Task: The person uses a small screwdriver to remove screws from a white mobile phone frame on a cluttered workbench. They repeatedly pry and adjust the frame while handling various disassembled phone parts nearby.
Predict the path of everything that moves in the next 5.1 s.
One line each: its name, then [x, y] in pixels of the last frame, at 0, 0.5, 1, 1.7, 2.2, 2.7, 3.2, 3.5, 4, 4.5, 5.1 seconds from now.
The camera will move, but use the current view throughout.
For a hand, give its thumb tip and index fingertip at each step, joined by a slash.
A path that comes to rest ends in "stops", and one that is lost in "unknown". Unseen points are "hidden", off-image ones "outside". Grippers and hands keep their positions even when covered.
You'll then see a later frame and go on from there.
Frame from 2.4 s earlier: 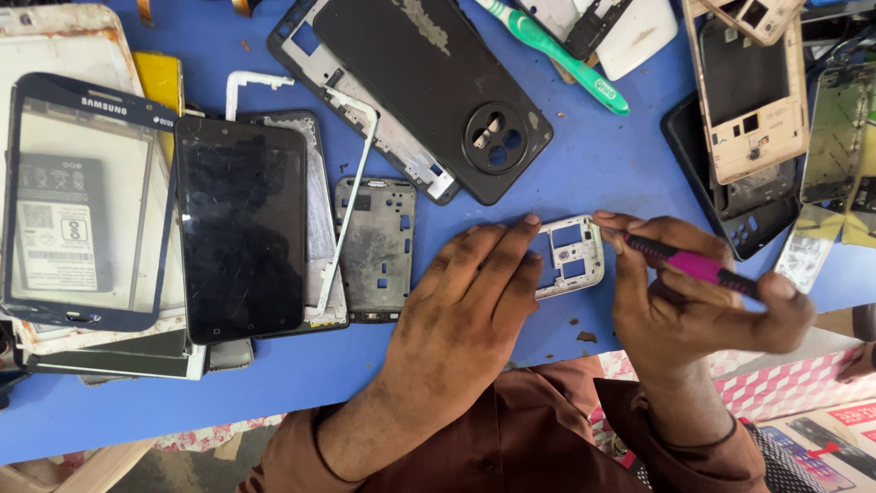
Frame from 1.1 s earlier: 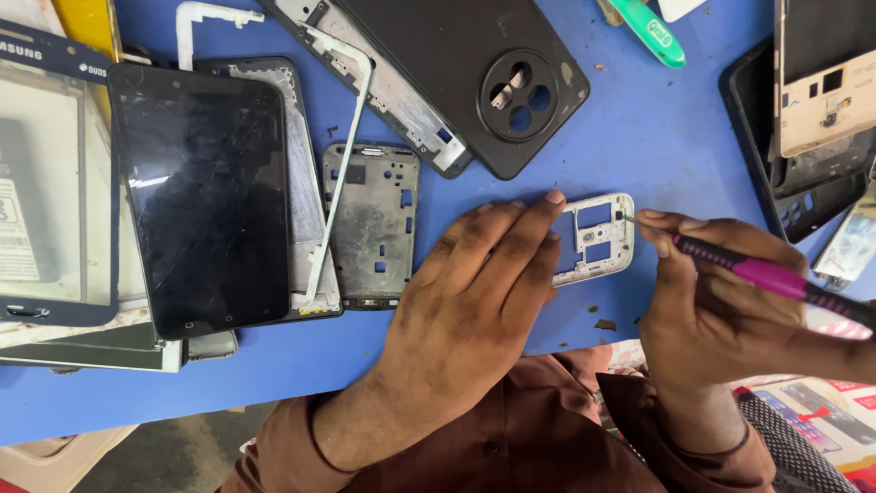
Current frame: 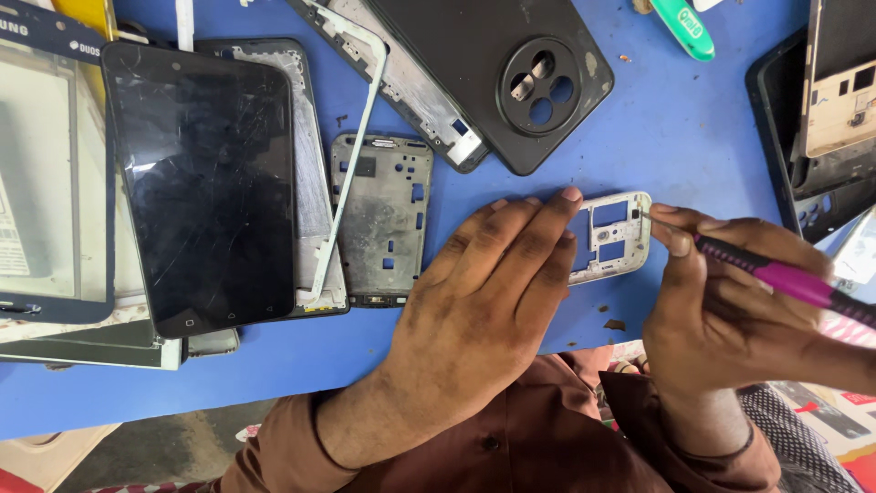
pink and black screwdriver: [780, 277] [780, 251] [791, 205] [780, 229] [756, 120] [686, 103] [780, 188] [779, 148] [752, 113] [782, 149] [765, 118]
right hand: [684, 222]/[714, 246] [691, 212]/[758, 232] [695, 204]/[810, 196] [685, 205]/[708, 226] [664, 178]/[682, 162] [644, 165]/[704, 69] [683, 187]/[762, 168] [687, 185]/[809, 139] [672, 181]/[769, 108] [686, 184]/[786, 153] [683, 183]/outside

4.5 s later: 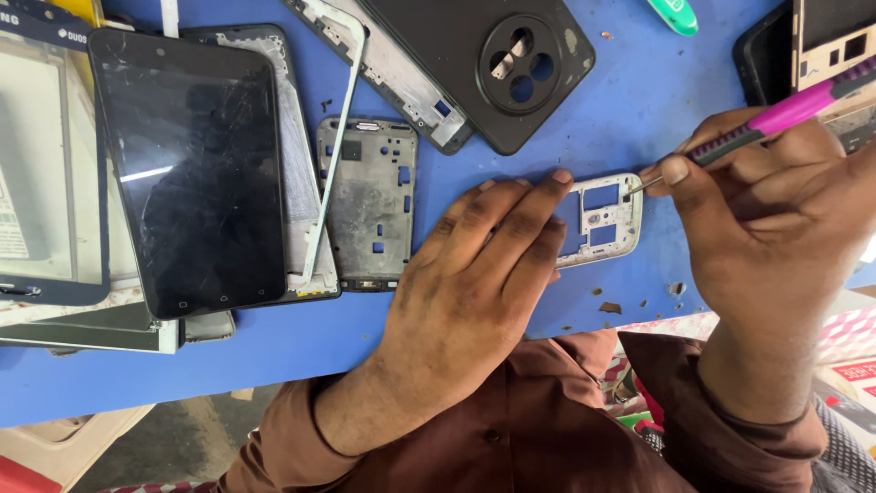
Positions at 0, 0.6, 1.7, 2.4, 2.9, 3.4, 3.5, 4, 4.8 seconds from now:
pink and black screwdriver: [772, 119] [756, 91] [797, 168] [748, 109] [676, 78] [757, 104] [753, 110] [730, 95] [736, 109]
right hand: [678, 160]/[775, 123] [676, 161]/outside [683, 168]/[704, 180] [656, 163]/[685, 152] [632, 144]/[683, 35] [670, 150]/[688, 149] [668, 158]/[691, 153] [648, 162]/[670, 143] [650, 160]/[669, 151]

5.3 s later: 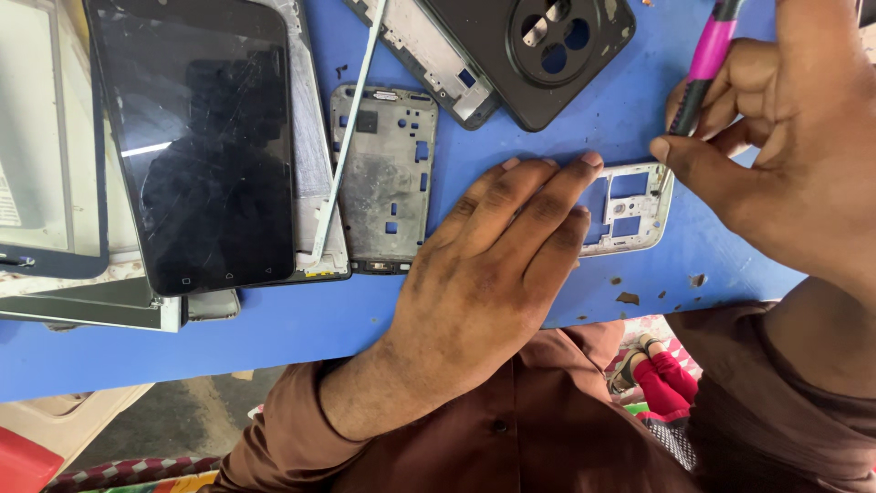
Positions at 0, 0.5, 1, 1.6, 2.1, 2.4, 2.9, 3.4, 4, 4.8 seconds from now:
pink and black screwdriver: [709, 55] [827, 82] [809, 84] [829, 116] [833, 161] [856, 141] outside outside outside outside
white phone mid-frame: [617, 208] [621, 202] [622, 204] [623, 207] [622, 208] [622, 205] [693, 177] [677, 179] [708, 177] [659, 172]
left hand: [564, 243]/[565, 217] [565, 242]/[567, 214] [568, 240]/[570, 215] [570, 246]/[570, 216] [573, 266]/[577, 215] [576, 269]/[582, 209] [690, 223]/[696, 205] [691, 196]/[706, 173] [702, 192]/[699, 184] [693, 190]/[697, 173]
right hand: [665, 134]/[714, 52] [710, 128]/[739, 125] [694, 143]/[713, 147] [717, 156]/[732, 156] [710, 161]/[832, 140] [735, 174]/outside [771, 161]/outside [775, 172]/outside [773, 179]/outside [775, 163]/outside

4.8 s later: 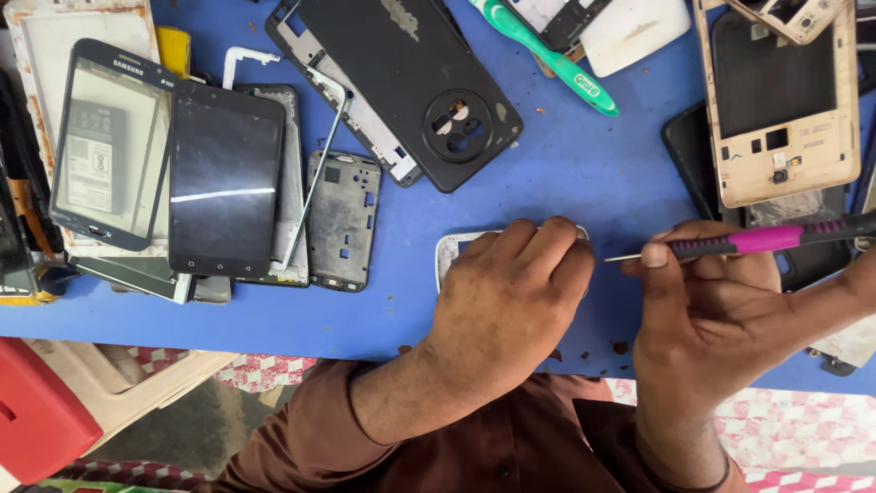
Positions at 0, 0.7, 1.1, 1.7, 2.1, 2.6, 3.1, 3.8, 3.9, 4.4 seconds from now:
pink and black screwdriver: [761, 240] [756, 244] [700, 293] [705, 277] [681, 317] [716, 276] [720, 278] [738, 268] stops
white phone mid-frame: [541, 255] [567, 266] [542, 268] [536, 267] [540, 267] [538, 268] [557, 266] [566, 241] [565, 239] [524, 253]
left hand: [569, 274]/[567, 259] [553, 276]/[545, 264] [545, 314]/[527, 247] [538, 310]/[517, 253] [538, 310]/[517, 253] [538, 314]/[517, 261] [548, 282]/[534, 258] [571, 257]/[554, 259] stops
right hand: [660, 263]/[872, 245] [661, 277]/[844, 256] [616, 273]/[640, 275] [621, 266]/[678, 284] [622, 283]/[710, 301] [635, 274]/[731, 279] [624, 267]/[637, 274] [635, 252]/[683, 252] [635, 253]/[666, 256] [634, 249]/[649, 250]

